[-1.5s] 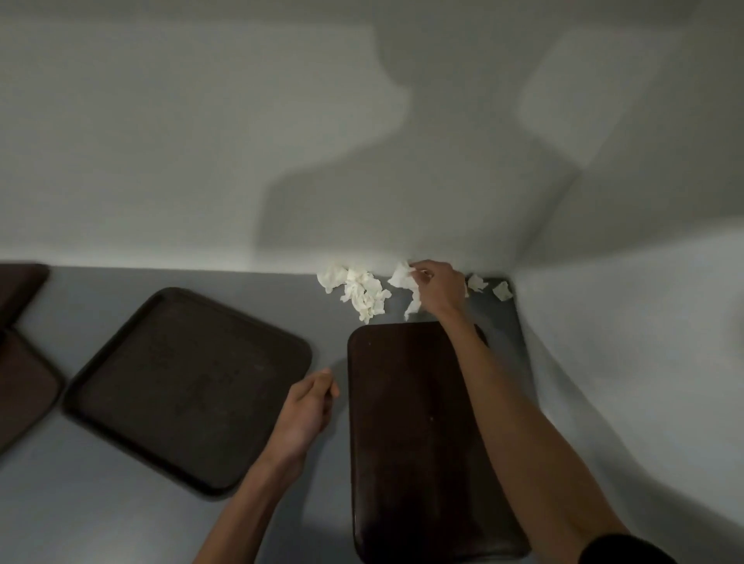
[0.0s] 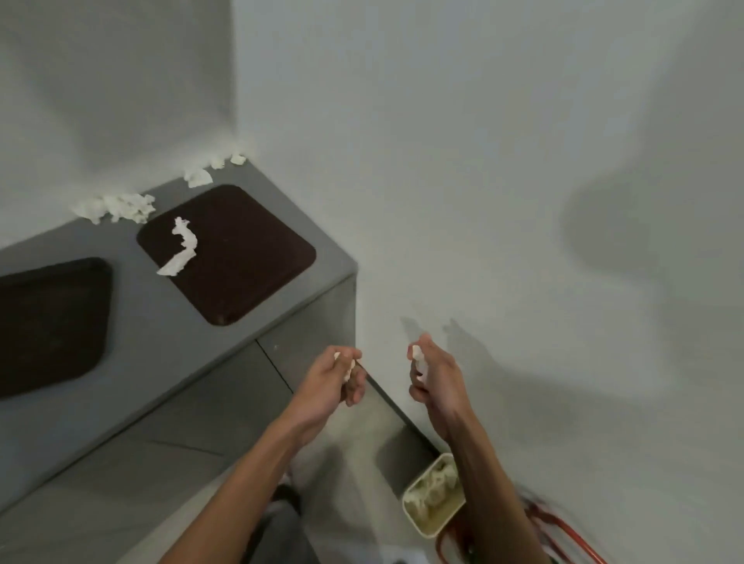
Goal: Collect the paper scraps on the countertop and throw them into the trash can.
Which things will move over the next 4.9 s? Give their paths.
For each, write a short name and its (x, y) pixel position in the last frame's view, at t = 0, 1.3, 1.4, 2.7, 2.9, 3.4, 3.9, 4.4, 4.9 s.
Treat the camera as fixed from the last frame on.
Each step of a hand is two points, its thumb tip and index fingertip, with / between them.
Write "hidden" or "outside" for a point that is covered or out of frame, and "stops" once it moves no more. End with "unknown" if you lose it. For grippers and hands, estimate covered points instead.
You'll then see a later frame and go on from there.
long white tissue strip: (185, 250) (185, 250) (185, 250) (185, 250) (185, 250) (216, 291) (179, 263) (175, 280) (219, 280)
crumpled white paper scrap: (198, 178) (198, 178) (198, 178) (198, 178) (198, 178) (198, 178) (198, 178) (187, 191) (220, 221)
left hand: (346, 352)/(359, 362) (428, 505)/(430, 496) (425, 498)/(429, 485) (123, 328)/(123, 313) (146, 286)/(146, 271) (161, 251)/(162, 249) (132, 200)/(127, 202) (124, 218)/(132, 209) (157, 236)/(150, 234)
right hand: (417, 343)/(410, 361) (441, 491)/(438, 480) (446, 490)/(439, 478) (172, 287)/(180, 242) (166, 262)/(176, 212) (178, 240)/(173, 239) (167, 185)/(157, 180) (187, 179)/(186, 182) (213, 219)/(209, 207)

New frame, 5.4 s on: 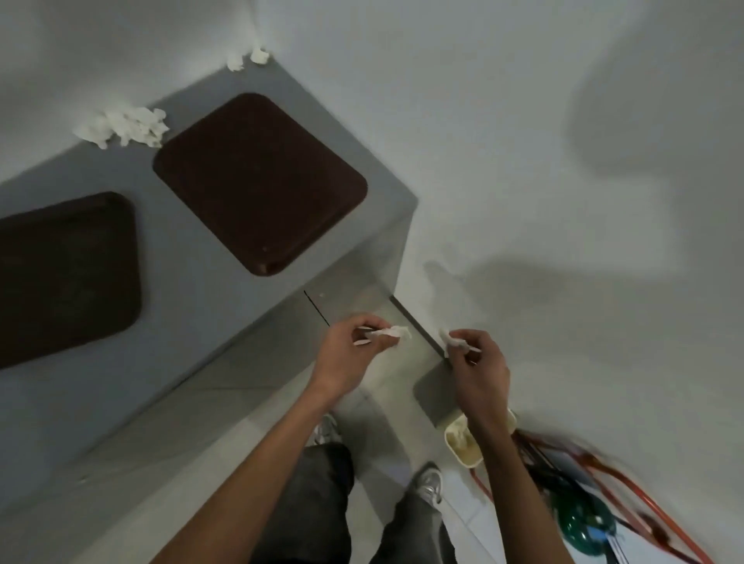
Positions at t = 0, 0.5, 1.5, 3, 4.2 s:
long white tissue strip: (388, 334) (476, 435) hidden hidden hidden
crumpled white paper scrap: (457, 342) (499, 428) hidden hidden hidden
small white paper wad: (235, 63) hidden hidden (235, 60) (231, 122)
small white paper wad: (259, 55) hidden hidden (255, 51) (312, 119)
left hand: (395, 342)/(390, 333) (478, 437)/(474, 434) (461, 420)/(459, 411) (224, 67)/(217, 43) (207, 101)/(207, 84)
right hand: (455, 342)/(453, 337) (499, 435)/(500, 428) (490, 415)/(483, 402) (252, 58)/(252, 26) (286, 88)/(278, 85)

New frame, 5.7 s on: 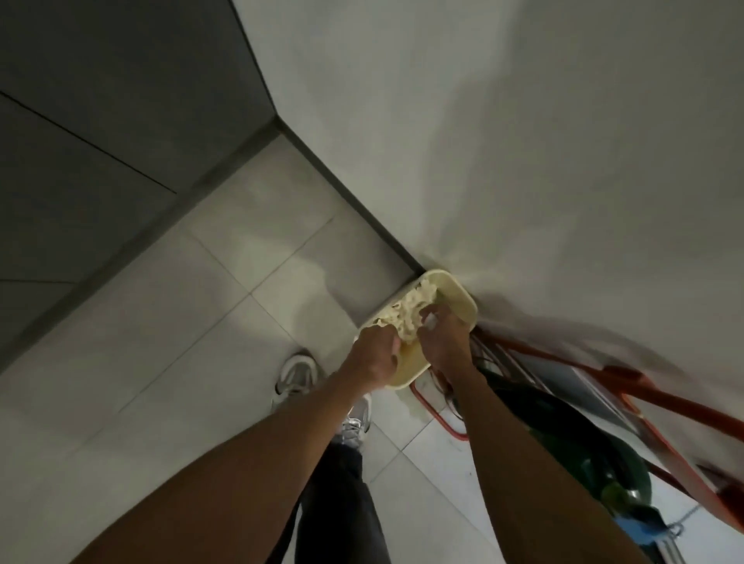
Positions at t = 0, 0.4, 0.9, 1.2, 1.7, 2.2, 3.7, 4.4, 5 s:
left hand: (393, 358)/(397, 347) (400, 353)/(403, 312) unknown
right hand: (423, 327)/(430, 309) (429, 325)/(448, 296) unknown

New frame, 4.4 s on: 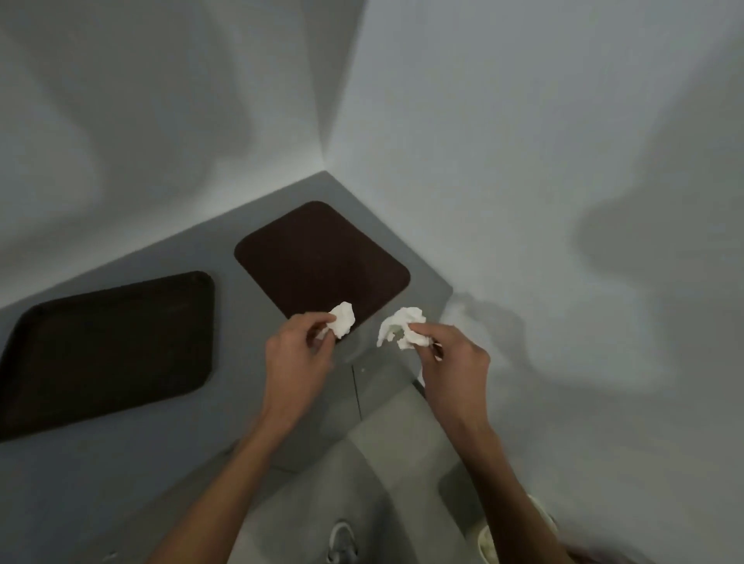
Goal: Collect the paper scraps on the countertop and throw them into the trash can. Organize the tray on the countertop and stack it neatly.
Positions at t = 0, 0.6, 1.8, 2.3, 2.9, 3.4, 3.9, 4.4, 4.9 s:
crumpled white tissue piece: (339, 320) (555, 531) (492, 531) hidden hidden hidden hidden hidden hidden
large crumpled white tissue: (402, 327) (616, 547) (514, 513) hidden hidden hidden hidden hidden hidden
left hand: (328, 335)/(333, 320) (535, 537)/(544, 527) (498, 563)/(497, 551) (507, 562)/(509, 550) outside outside outside (226, 403)/(211, 390) (301, 315)/(287, 318)
right hand: (419, 346)/(411, 331) outside/(611, 553) (509, 543)/(508, 533) (534, 539)/(532, 522) outside outside outside/(339, 531) (359, 341)/(378, 317) (367, 257)/(398, 249)

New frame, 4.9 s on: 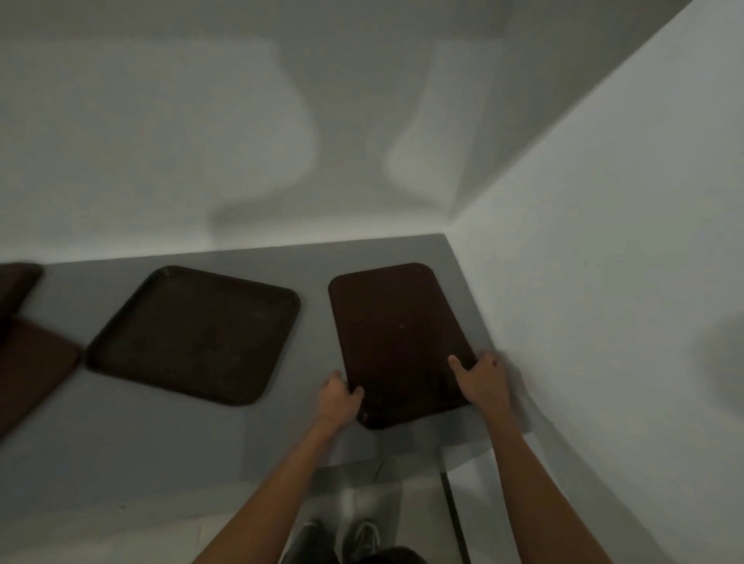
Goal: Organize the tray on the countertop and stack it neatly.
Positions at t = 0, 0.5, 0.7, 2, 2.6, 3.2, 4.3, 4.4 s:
reddish-brown plastic tray: (402, 342) (404, 342) (406, 331) (370, 326) (376, 350) (361, 341) stops
dark brown scuffed tray: (195, 334) (195, 334) (195, 334) (195, 334) (195, 334) (201, 335) (237, 328) (259, 321)
left hand: (358, 388)/(345, 381) (369, 387)/(344, 371) (360, 374)/(357, 372) (309, 340)/(314, 323) (318, 376)/(312, 365) (158, 381)/(148, 398) (129, 331)/(138, 323) (156, 322)/(160, 307)
right hand: (449, 358)/(486, 359) (440, 360)/(465, 367) (440, 350)/(446, 340) (437, 359)/(445, 357) (443, 379)/(450, 364) (279, 302)/(285, 289) (291, 308)/(303, 315) (320, 308)/(330, 318)

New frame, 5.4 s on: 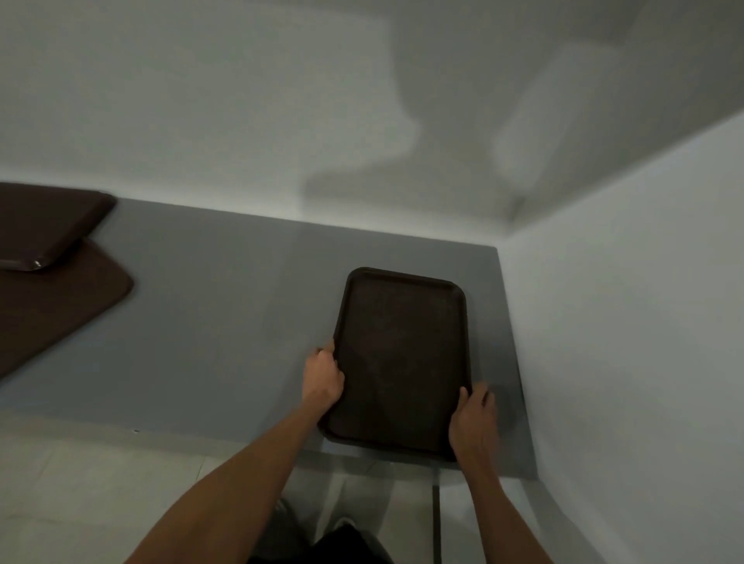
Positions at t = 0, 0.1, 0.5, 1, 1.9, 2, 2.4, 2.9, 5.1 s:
dark brown scuffed tray: (400, 361) (400, 359) (403, 344) (403, 344) (403, 344) (403, 344) (403, 344) (403, 344) hidden
glossy maroon plastic tray: (41, 222) (41, 222) (41, 222) (41, 222) (19, 229) (16, 233) outside outside (406, 359)
left hand: (329, 369)/(333, 345) (330, 361)/(330, 342) (306, 349)/(302, 335) (83, 360)/(84, 353) outside/(9, 258) outside outside outside (333, 363)/(333, 338)
right hand: (470, 388)/(473, 394) (464, 388)/(473, 381) (445, 382)/(467, 365) (246, 323)/(254, 317) (100, 311)/(122, 303) (91, 304)/(113, 292) outside outside (472, 405)/(480, 399)

